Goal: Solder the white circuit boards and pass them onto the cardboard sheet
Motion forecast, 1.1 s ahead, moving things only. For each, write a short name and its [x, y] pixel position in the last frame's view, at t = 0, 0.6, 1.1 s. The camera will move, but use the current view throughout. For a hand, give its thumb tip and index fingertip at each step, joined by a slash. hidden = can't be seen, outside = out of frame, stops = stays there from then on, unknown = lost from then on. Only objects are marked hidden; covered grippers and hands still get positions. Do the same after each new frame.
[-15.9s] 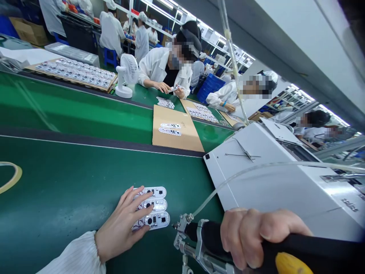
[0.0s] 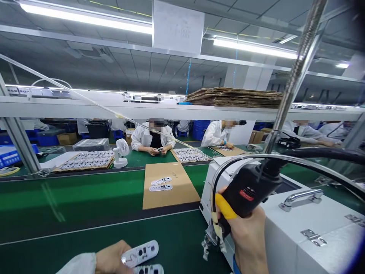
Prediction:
white oval circuit board: [140, 253] [162, 187] [162, 187]
white oval circuit board: [146, 270] [162, 192] [162, 192]
left hand: outside/[136, 268] [154, 253]/[155, 246] [149, 257]/[156, 245]

